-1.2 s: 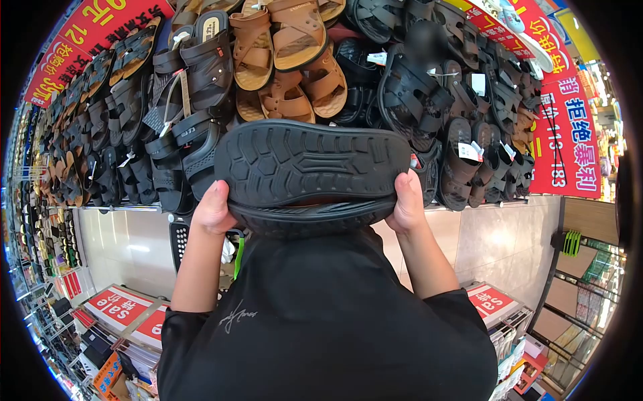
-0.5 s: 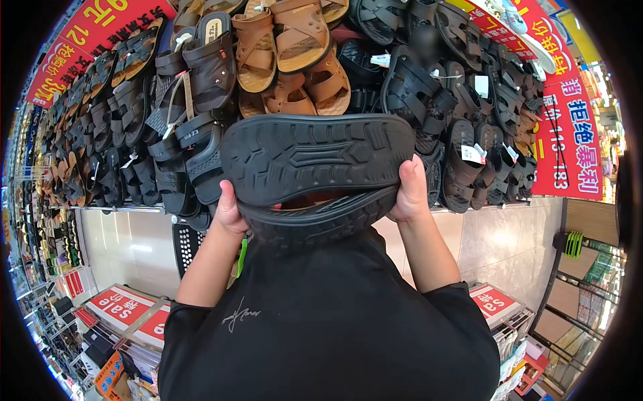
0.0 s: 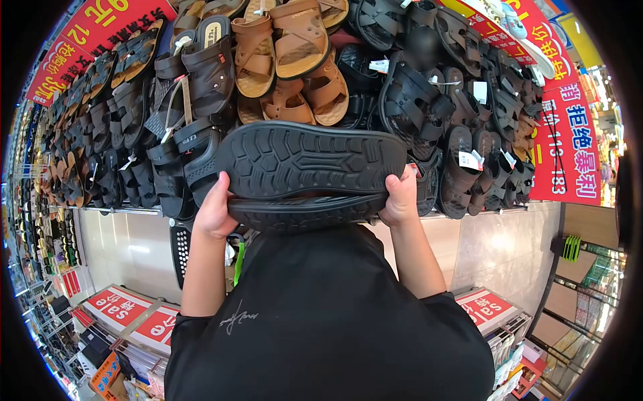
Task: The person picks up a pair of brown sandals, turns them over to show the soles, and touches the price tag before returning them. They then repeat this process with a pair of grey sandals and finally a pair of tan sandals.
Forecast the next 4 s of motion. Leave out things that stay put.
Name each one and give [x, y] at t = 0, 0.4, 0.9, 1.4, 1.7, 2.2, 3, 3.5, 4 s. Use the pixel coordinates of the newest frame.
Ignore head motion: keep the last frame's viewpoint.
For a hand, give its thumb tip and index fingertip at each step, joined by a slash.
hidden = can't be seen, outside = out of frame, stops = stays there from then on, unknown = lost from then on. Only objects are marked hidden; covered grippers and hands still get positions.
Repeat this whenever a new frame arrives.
pair of brown sandals with black soles and white tag: [309, 175] [309, 175] [313, 165] [306, 159] [306, 161] [305, 165] [308, 173] [310, 171] [304, 173]
pair of brown strap sandals: [305, 96] [305, 96] [305, 96] [305, 96] [305, 96] [305, 96] [300, 87] [297, 81] [298, 94]
left hand: [220, 174]/[252, 163] [238, 202]/[256, 166] [294, 211]/[302, 195] [307, 223]/[313, 199] [288, 228]/[287, 210] [309, 181]/[310, 147] [329, 207]/[316, 193] [325, 187]/[315, 175] [300, 176]/[290, 148]
right hand: [388, 178]/[373, 159] [394, 159]/[377, 141] [346, 173]/[353, 143] [340, 159]/[342, 142] [351, 154]/[361, 136] [308, 127]/[306, 107] [296, 88]/[306, 84] [285, 83]/[299, 80] [314, 130]/[323, 110]

